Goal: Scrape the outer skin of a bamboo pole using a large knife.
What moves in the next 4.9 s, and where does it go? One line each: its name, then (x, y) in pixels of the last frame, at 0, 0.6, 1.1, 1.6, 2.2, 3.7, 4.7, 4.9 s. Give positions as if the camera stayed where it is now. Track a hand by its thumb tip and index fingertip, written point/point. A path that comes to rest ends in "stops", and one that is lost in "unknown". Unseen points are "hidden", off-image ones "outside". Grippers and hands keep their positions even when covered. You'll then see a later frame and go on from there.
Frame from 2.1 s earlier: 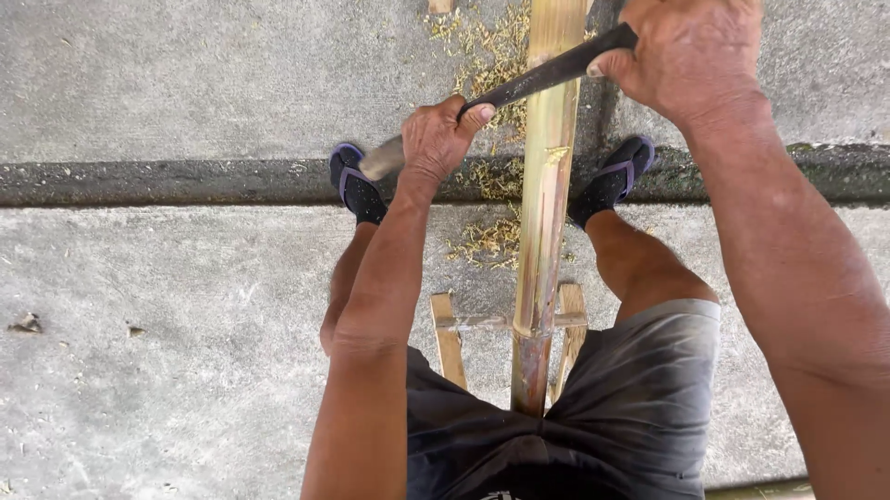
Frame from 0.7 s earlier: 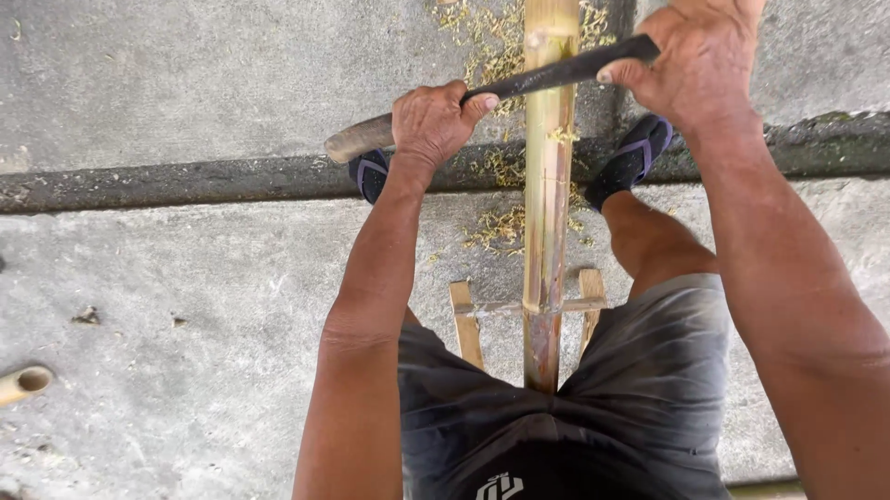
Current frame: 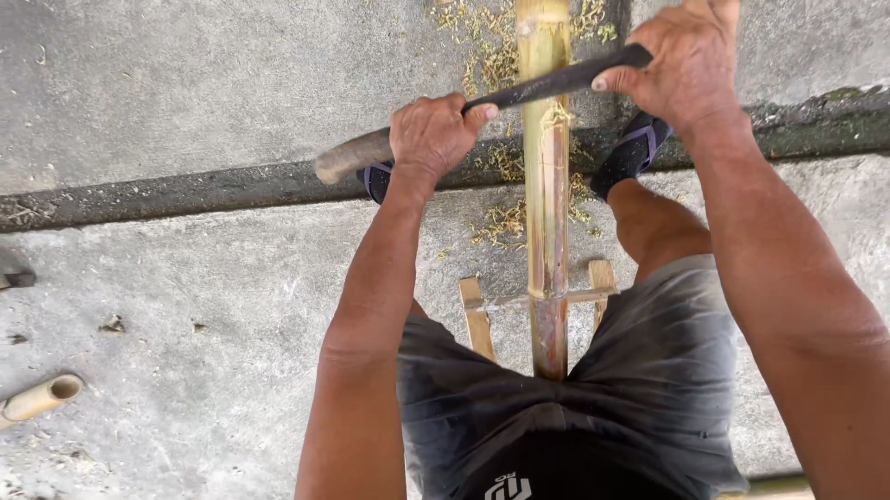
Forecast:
large knife with dark blade and wooden handle: (498, 100) (491, 237) (491, 141) (489, 167) (487, 191) (486, 252) (489, 263) (492, 267)
left hand: (497, 109)/(461, 130) (488, 246)/(458, 247) (484, 152)/(455, 161) (480, 174)/(451, 185) (483, 200)/(453, 204) (486, 263)/(456, 263) (492, 272)/(465, 271) (494, 271)/(466, 270)
right hand: (607, 84)/(636, 78) (571, 247)/(605, 222) (583, 128)/(620, 113) (576, 153)/(617, 136) (573, 187)/(605, 168) (566, 260)/(589, 236) (574, 272)/(596, 253) (579, 268)/(606, 251)

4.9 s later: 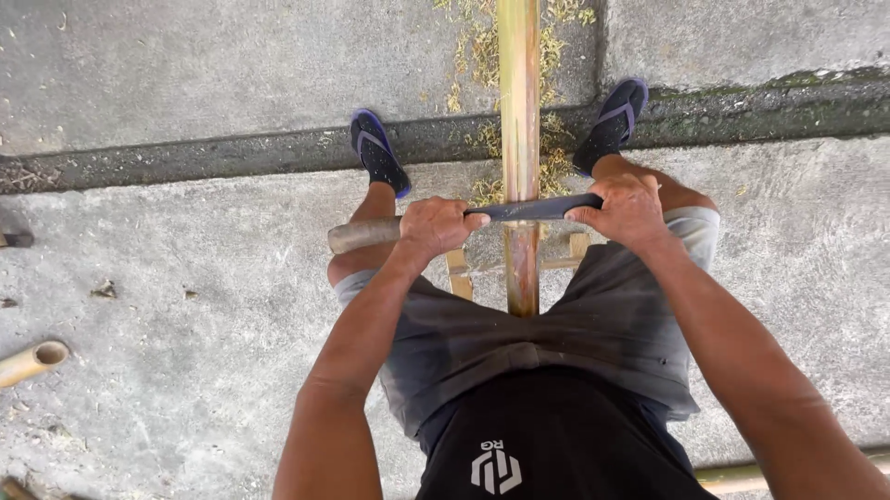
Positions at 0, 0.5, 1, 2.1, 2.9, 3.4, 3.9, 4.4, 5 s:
large knife with dark blade and wooden handle: (487, 214) (492, 98) (485, 205) (487, 158) (485, 142) (486, 163) (491, 173) (487, 192) (484, 200)
left hand: (489, 215)/(461, 219) (485, 104)/(458, 120) (482, 201)/(457, 205) (479, 162)/(458, 175) (479, 149)/(451, 165) (480, 175)/(452, 187) (484, 184)/(458, 190) (478, 193)/(453, 199) (481, 199)/(454, 203)
right hand: (569, 215)/(594, 200) (590, 92)/(615, 67) (561, 201)/(597, 187) (562, 148)/(600, 130) (565, 130)/(597, 117) (560, 154)/(592, 137) (565, 177)/(596, 163) (554, 186)/(593, 179) (557, 199)/(588, 182)

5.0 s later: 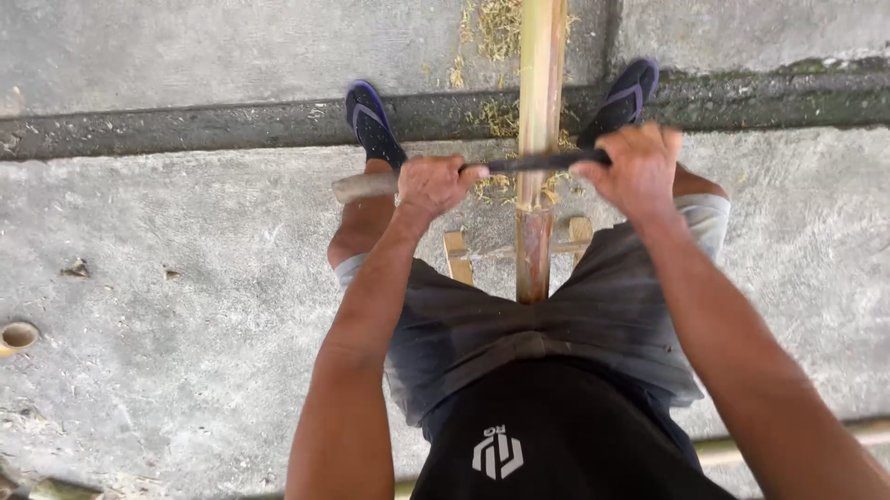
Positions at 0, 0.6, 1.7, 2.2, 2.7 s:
large knife with dark blade and wooden handle: (491, 167) (487, 146) (496, 25) (497, 188) outside
left hand: (488, 166)/(457, 170) (482, 145)/(451, 148) (484, 35)/(455, 57) (487, 194)/(458, 206) (482, 18)/(456, 44)
right hand: (571, 167)/(604, 150) (568, 137)/(600, 116) unknown

